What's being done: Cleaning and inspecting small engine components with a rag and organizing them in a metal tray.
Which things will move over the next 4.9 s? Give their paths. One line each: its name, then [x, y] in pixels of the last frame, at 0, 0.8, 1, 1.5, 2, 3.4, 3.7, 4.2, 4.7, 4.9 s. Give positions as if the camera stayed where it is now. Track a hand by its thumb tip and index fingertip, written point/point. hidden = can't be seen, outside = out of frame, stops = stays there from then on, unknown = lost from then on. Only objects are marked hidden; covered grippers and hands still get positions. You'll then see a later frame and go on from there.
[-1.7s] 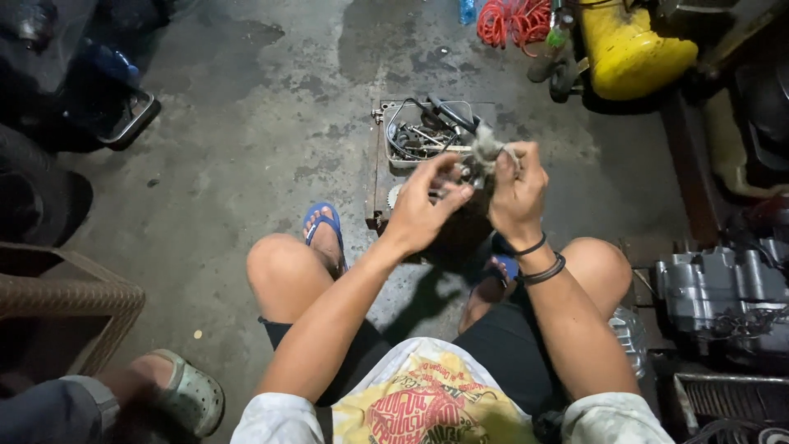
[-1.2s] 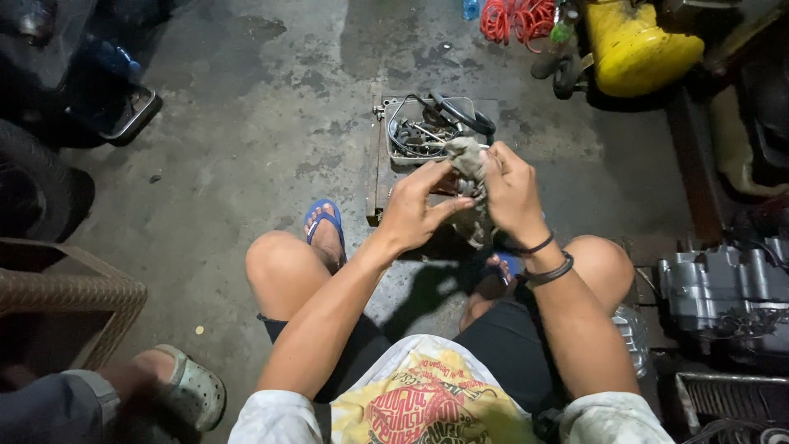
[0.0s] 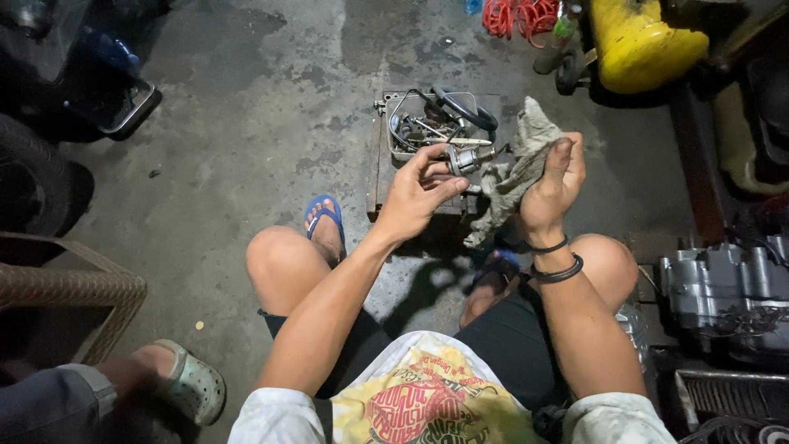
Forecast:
grey cloth rag: [518, 166] [476, 187] [475, 186] [477, 203] [489, 221] [470, 205] [469, 216] [467, 202] [480, 204] [478, 198]
silver flanged chain tensioner: [461, 160] [452, 181] [452, 183] [458, 184] [462, 204] [452, 189] [453, 186] [456, 159] [457, 156] [460, 163]
left hand: [464, 184]/[451, 149] [457, 197]/[451, 166] [456, 199]/[451, 173] [459, 200]/[460, 169] [464, 222]/[464, 186] [445, 205]/[448, 174] [442, 202]/[450, 176] [465, 185]/[455, 143] [454, 168]/[453, 133] [461, 180]/[463, 142]
right hand: [573, 145]/[547, 160] [472, 179]/[468, 167] [471, 183]/[468, 174] [475, 177]/[473, 169] [477, 191]/[468, 190] [471, 181]/[465, 178] [467, 185]/[461, 174] [474, 165]/[471, 154] [505, 147]/[502, 140] [479, 167]/[474, 157]

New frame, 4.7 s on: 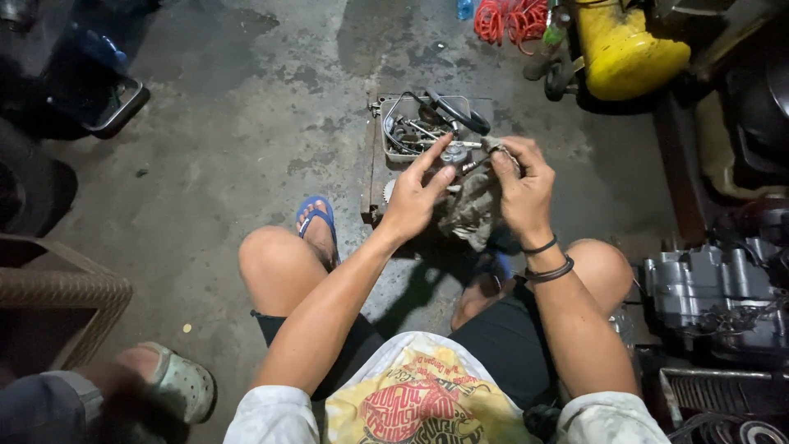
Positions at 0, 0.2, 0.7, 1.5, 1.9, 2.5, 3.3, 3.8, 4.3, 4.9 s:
grey cloth rag: [475, 203] [473, 197] [467, 211] [472, 221] [482, 216] [474, 223] [467, 226] [468, 228] [472, 222] [482, 211]
silver flanged chain tensioner: [452, 157] [456, 163] [454, 168] [458, 172] [461, 173] [467, 177] [457, 184] [455, 183] [456, 178] [453, 172]
left hand: [450, 168]/[449, 134] [456, 180]/[458, 143] [446, 185]/[442, 150] [450, 186]/[446, 156] [454, 187]/[454, 155] [449, 186]/[464, 174] [440, 189]/[452, 170] [442, 187]/[450, 171] [451, 189]/[449, 169] [448, 183]/[445, 158]
right hand: [500, 148]/[497, 141] [475, 168]/[469, 157] [473, 180]/[463, 178] [481, 172]/[473, 164] [495, 166]/[491, 159] [477, 177]/[484, 164] [466, 183]/[461, 177] [470, 181]/[464, 175] [475, 169]/[469, 166] [501, 149]/[495, 141]

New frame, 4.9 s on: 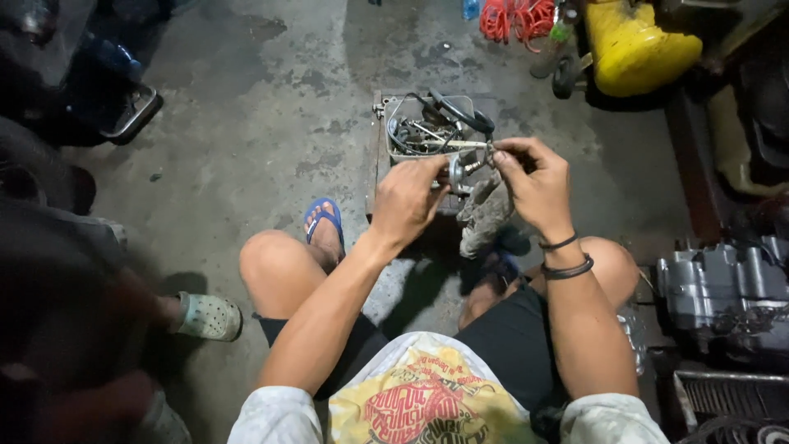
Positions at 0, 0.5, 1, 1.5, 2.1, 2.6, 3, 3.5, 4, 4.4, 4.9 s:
grey cloth rag: [485, 212] [461, 229] [470, 235] [479, 223] [473, 227] [474, 230] [488, 220] [500, 217] [520, 213] [518, 214] [507, 233]
silver flanged chain tensioner: [455, 174] [452, 176] [448, 166] [456, 166] [459, 174] [462, 178] [421, 143] [400, 177] stops
left hand: [451, 184]/[447, 159] [447, 184]/[448, 163] [446, 181]/[440, 158] [449, 184]/[436, 137] [455, 187]/[447, 143] [456, 192]/[450, 152] [423, 161]/[408, 133] [397, 180]/[387, 159] [378, 184]/[378, 164] [380, 182]/[383, 167] [395, 180]/[382, 163]
right hand: [503, 150]/[498, 142] [462, 173]/[458, 167] [466, 186]/[461, 179] [505, 161]/[498, 151] [487, 171]/[479, 163] [489, 174]/[479, 173] [522, 159]/[510, 157] [544, 149]/[534, 145] [567, 141]/[559, 136] [560, 143]/[553, 137] [506, 170]/[510, 154]

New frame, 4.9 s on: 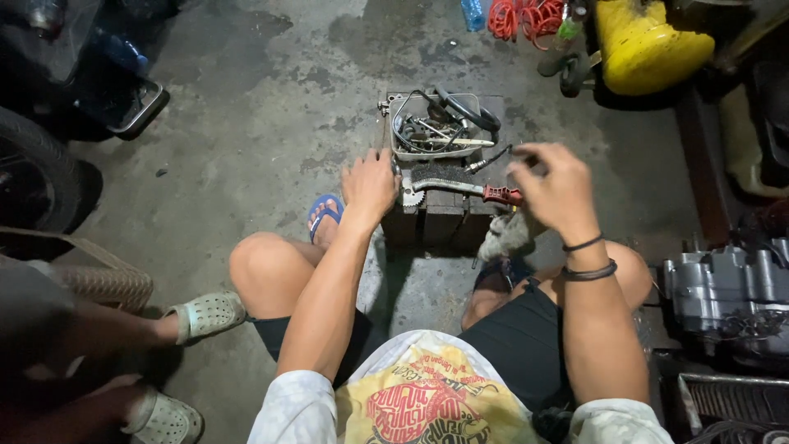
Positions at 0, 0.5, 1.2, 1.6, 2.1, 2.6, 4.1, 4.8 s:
grey cloth rag: [512, 232] [516, 227] [521, 221] [517, 212] [544, 213] [564, 223] [563, 202] [491, 186]
red-handled wire brush: [469, 189] [469, 188] [543, 134] [576, 107] [618, 115] [648, 127] [630, 115] [529, 127]
black cable with metal fitting: [494, 158] [494, 158] [494, 158] [494, 158] [494, 158] [512, 156] [480, 99] [480, 99]
left hand: [399, 177]/[387, 160] [391, 176]/[379, 159] [385, 175]/[379, 158] [393, 187]/[390, 166] [465, 192]/[468, 179] [479, 167]/[473, 169] [547, 230]/[538, 235] [468, 150]/[476, 142]
right hand: [512, 168]/[515, 152] [489, 204]/[495, 189] [538, 161]/[548, 143] [558, 140]/[566, 128] [593, 143]/[605, 133] [617, 157]/[628, 148] [601, 139]/[611, 130] [512, 165]/[523, 149]

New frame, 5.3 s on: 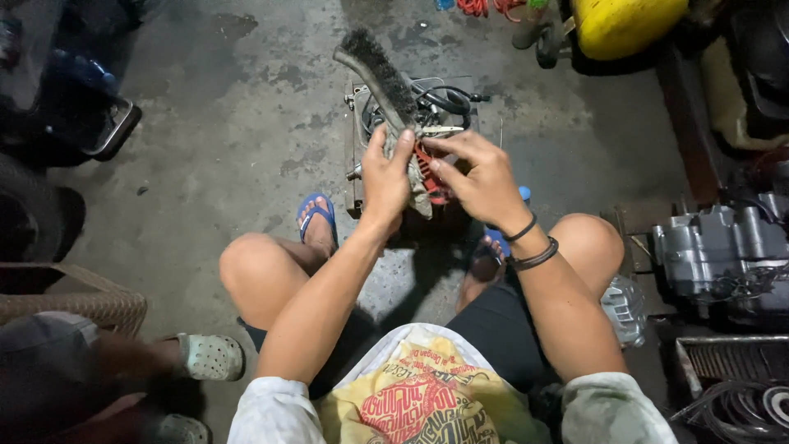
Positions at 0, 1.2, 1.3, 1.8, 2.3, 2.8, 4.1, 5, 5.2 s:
grey cloth rag: [415, 179] [369, 126] [363, 116] [295, 109] [318, 112] [337, 140] [477, 35] [471, 82] [460, 94]
red-handled wire brush: [404, 123] [516, 71] [519, 72] [461, 143] [449, 162] [437, 172] [420, 115] stops
small metal rocker arm: [349, 99] [349, 99] [349, 99] [349, 99] [349, 99] hidden [360, 96] [403, 41] [418, 60]
left hand: [414, 132]/[410, 119] [378, 107]/[385, 118] [370, 106]/[376, 109] [319, 87]/[290, 129] [307, 116]/[305, 131] [335, 120]/[325, 116] [352, 105]/[345, 104] [390, 51]/[389, 39] [401, 57]/[398, 31]
right hand: [433, 162]/[428, 141] [505, 125]/[526, 107] [516, 124]/[536, 109] [509, 144]/[517, 138] [499, 159]/[493, 153] [478, 176]/[477, 164] [478, 50]/[491, 33] [478, 19]/[465, 63] [439, 73]/[433, 56]

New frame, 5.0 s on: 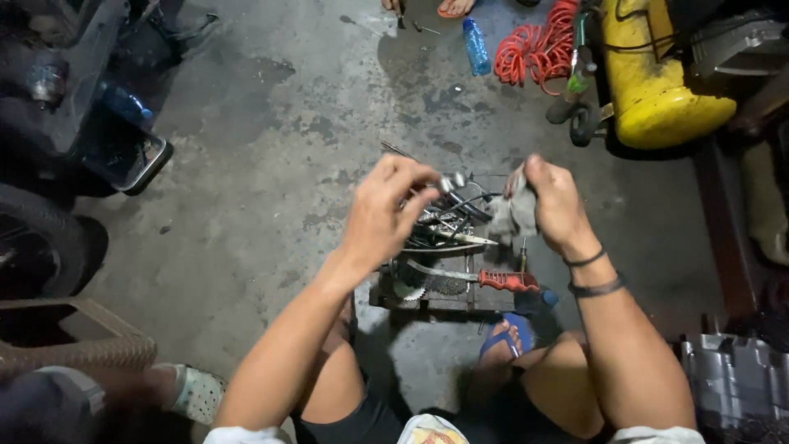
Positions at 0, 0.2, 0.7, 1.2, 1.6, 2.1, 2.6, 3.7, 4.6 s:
grey cloth rag: [514, 212] [506, 247] [509, 246] [519, 233] [518, 234] [507, 240] [515, 243] [486, 284] [487, 274]
small metal rocker arm: [451, 183] [467, 211] [478, 219] [481, 223] [476, 227] [463, 219] [471, 222] [485, 245] [476, 238]
left hand: [437, 192]/[438, 180] [452, 218]/[452, 194] [461, 232]/[450, 202] [456, 230]/[448, 208] [463, 228]/[465, 210] [446, 221]/[448, 208] [450, 225]/[453, 221] [467, 255]/[476, 257] [467, 248]/[473, 252]
right hand: [529, 157]/[509, 189] [487, 226]/[480, 197] [493, 224]/[493, 202] [494, 228]/[501, 203] [481, 236]/[493, 198] [498, 238]/[497, 227] [492, 256]/[497, 214] [510, 233]/[475, 217] [493, 228]/[480, 207]

